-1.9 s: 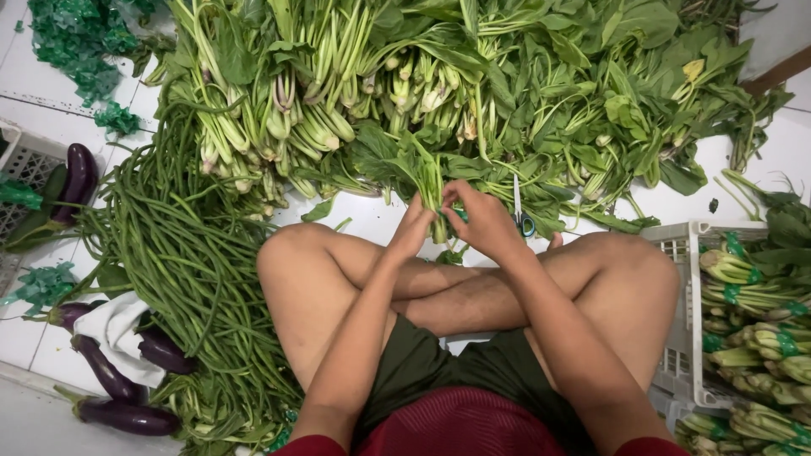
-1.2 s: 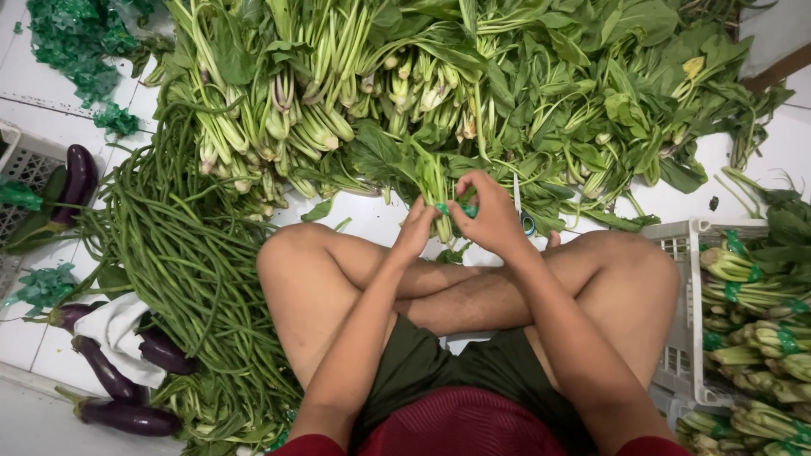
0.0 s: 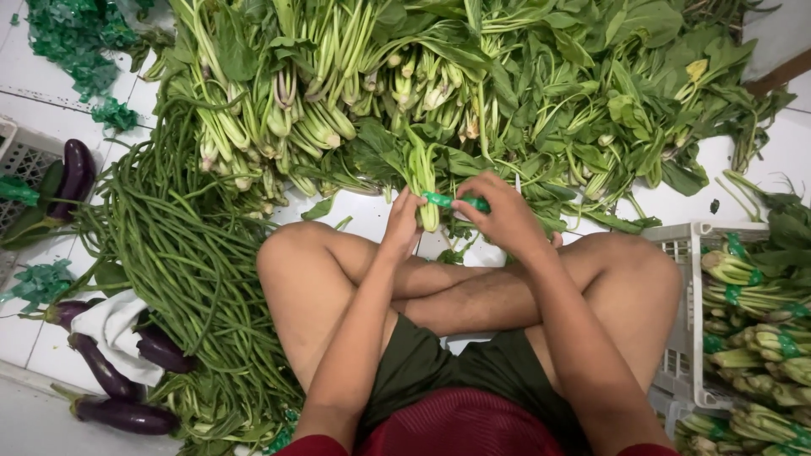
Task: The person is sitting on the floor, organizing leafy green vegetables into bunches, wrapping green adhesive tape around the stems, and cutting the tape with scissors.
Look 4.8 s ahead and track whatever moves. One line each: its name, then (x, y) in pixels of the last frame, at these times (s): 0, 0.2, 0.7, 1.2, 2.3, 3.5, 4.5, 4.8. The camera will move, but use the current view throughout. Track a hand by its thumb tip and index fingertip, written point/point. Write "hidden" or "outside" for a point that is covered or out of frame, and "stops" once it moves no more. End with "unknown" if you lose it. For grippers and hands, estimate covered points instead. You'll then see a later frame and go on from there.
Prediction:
bunch of dark leafy greens: (413, 166) (414, 166) (418, 170) (418, 170) (425, 162) (438, 161) (422, 162) (414, 169)
green tape roll: (470, 205) (464, 209) (461, 213) (457, 218) (433, 210) (418, 205) (446, 194) (434, 210)
left hand: (422, 202)/(424, 182) (425, 201)/(429, 184) (427, 203)/(430, 201) (428, 202)/(430, 186) (438, 210)/(442, 189) (416, 207)/(429, 197) (414, 178)/(440, 190) (411, 196)/(424, 207)
right hand: (458, 206)/(459, 197) (453, 210)/(450, 206) (453, 209)/(449, 213) (447, 223)/(448, 208) (443, 204)/(453, 199) (444, 202)/(455, 201) (428, 197)/(443, 205) (428, 211)/(444, 202)

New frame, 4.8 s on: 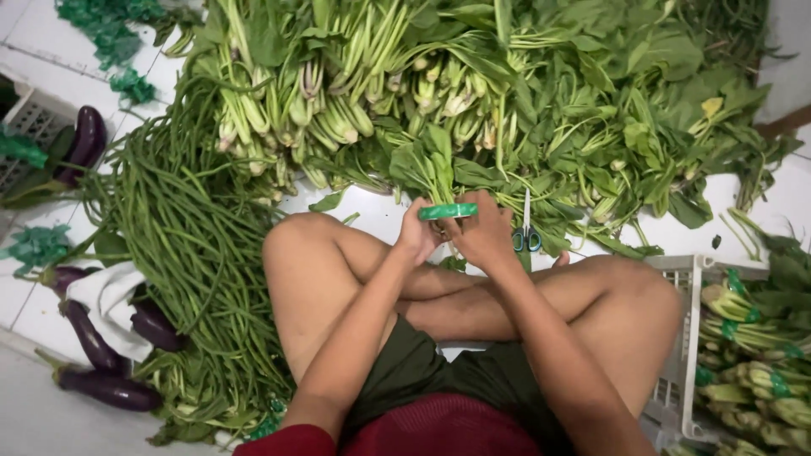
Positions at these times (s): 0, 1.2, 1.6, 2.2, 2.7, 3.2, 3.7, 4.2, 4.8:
green tape roll: (449, 213) (481, 212) (481, 206) (490, 197) (483, 200) (480, 195) (482, 195) (491, 206) (486, 202)
blue-handled scissors: (526, 229) hidden (536, 220) (525, 256) (474, 263) (475, 254) (473, 255) stops
left hand: (426, 198)/(437, 210) (454, 217)/(445, 206) (454, 215)/(450, 208) stops
right hand: (443, 213)/(459, 206) (506, 220)/(509, 202) (534, 245)/(546, 232) (531, 267)/(523, 255) (477, 273)/(472, 266) (476, 264)/(472, 257) (467, 267)/(468, 254) (457, 273)/(464, 258) (459, 270)/(466, 256)

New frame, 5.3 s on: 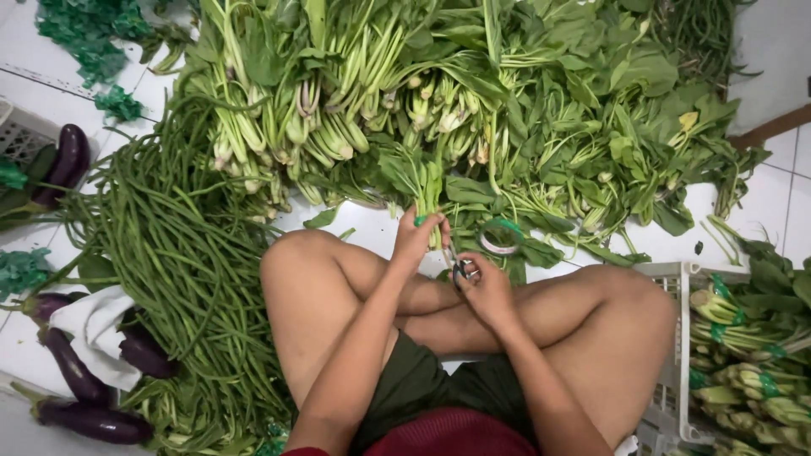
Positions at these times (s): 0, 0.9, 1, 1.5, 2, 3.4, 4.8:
bunch of dark leafy greens: (422, 181) (502, 238) (531, 237) (806, 337) outside hidden hidden
left hand: (442, 212)/(444, 217) (499, 305)/(484, 279) (506, 311)/(506, 293) (682, 387)/(688, 353) outside (276, 126)/(275, 125) (366, 158)/(383, 118)
right hand: (455, 279)/(459, 261) (524, 216)/(509, 217) (514, 231)/(522, 225) (730, 318)/outside outside (374, 211)/(372, 195) (359, 128)/(355, 122)

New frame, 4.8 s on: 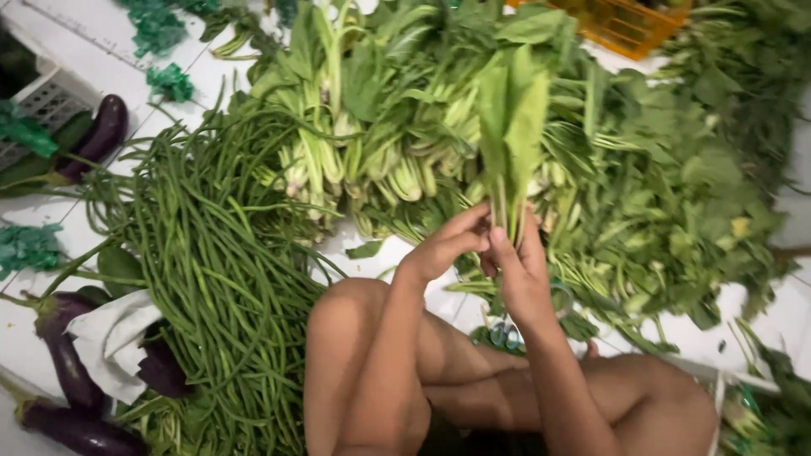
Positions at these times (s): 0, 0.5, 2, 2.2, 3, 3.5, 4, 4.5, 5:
green tape roll: hidden hidden (534, 293) (532, 298) (530, 292) (536, 294) (530, 300) (544, 314) (540, 310)
bunch of light green broad leaves: (511, 139) (504, 203) (466, 222) (473, 230) (459, 223) (472, 233) (482, 231) (505, 242) (502, 237)
left hand: (493, 251)/(511, 212) (526, 288)/(512, 279) (505, 269)/(483, 266) (519, 273)/(497, 274) (511, 274)/(501, 270) (533, 300)/(505, 292) (535, 309)/(500, 296) (535, 314)/(504, 304) (526, 311)/(498, 301)
right hand: (501, 228)/(492, 216) (557, 302)/(524, 315) (558, 322)/(540, 314) (555, 323)/(540, 314) (544, 302)/(552, 295) (556, 309)/(569, 283) (542, 312)/(550, 286) (563, 304)/(563, 287) (558, 302)/(560, 281)

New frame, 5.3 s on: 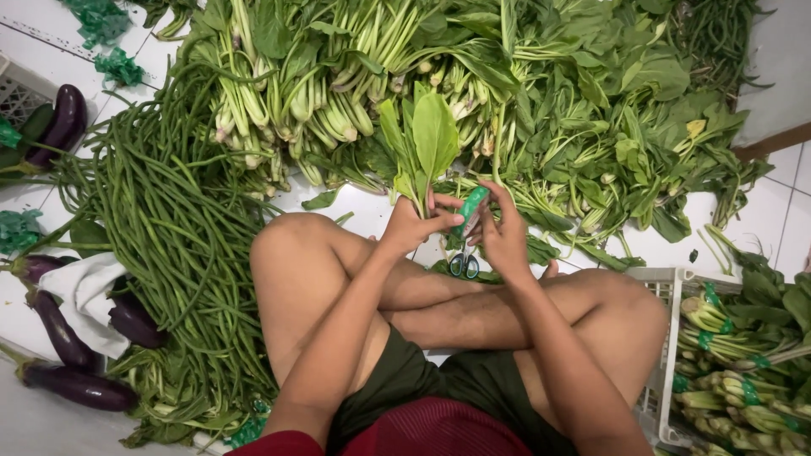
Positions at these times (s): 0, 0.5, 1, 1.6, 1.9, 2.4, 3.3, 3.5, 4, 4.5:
green tape roll: (470, 212) (466, 204) (458, 194) (448, 217) (457, 224) (467, 225) (465, 226) (467, 223) (465, 217) (514, 247)
bunch of light green broad leaves: (419, 148) (414, 149) (403, 146) (413, 144) (410, 145) (435, 156) (437, 154) (428, 149) (412, 145) (465, 174)
left hand: (458, 219)/(432, 213) (457, 217)/(427, 212) (455, 214)/(425, 211) (442, 206)/(422, 216) (447, 194)/(423, 216) (460, 198)/(441, 234) (457, 196)/(452, 220) (452, 195)/(447, 220) (463, 214)/(432, 217) (502, 265)/(491, 242)
right hand: (488, 207)/(482, 179) (477, 210)/(468, 184) (476, 216)/(457, 206) (464, 212)/(467, 201) (462, 219)/(471, 208) (465, 229)/(481, 223) (463, 228)/(473, 225) (467, 227)/(478, 221) (487, 224)/(497, 222) (537, 255)/(567, 244)

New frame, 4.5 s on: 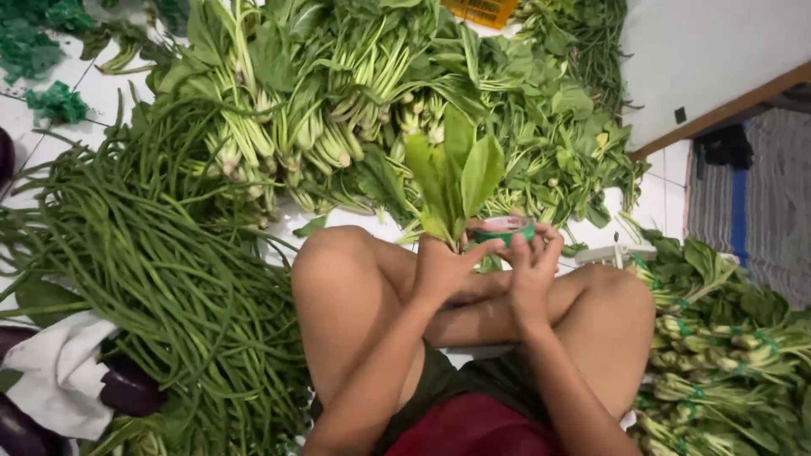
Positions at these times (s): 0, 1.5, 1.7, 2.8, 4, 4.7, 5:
green tape roll: (502, 232) (562, 307) (569, 302) (465, 267) (458, 271) (452, 276) (449, 268)
bunch of light green broad leaves: (454, 180) (500, 246) (510, 235) (440, 217) (432, 222) (427, 224) (406, 216)
left hand: (497, 247)/(484, 231) (530, 340)/(506, 301) (524, 324)/(516, 280) (472, 241)/(443, 241) (466, 261)/(439, 247) (456, 261)/(437, 263) (439, 251)/(417, 251)
right hand: (521, 234)/(539, 223) (603, 328)/(625, 305) (616, 317)/(629, 302) (467, 273)/(478, 268) (462, 274)/(475, 272) (468, 271)/(465, 268) (484, 279)/(480, 281)

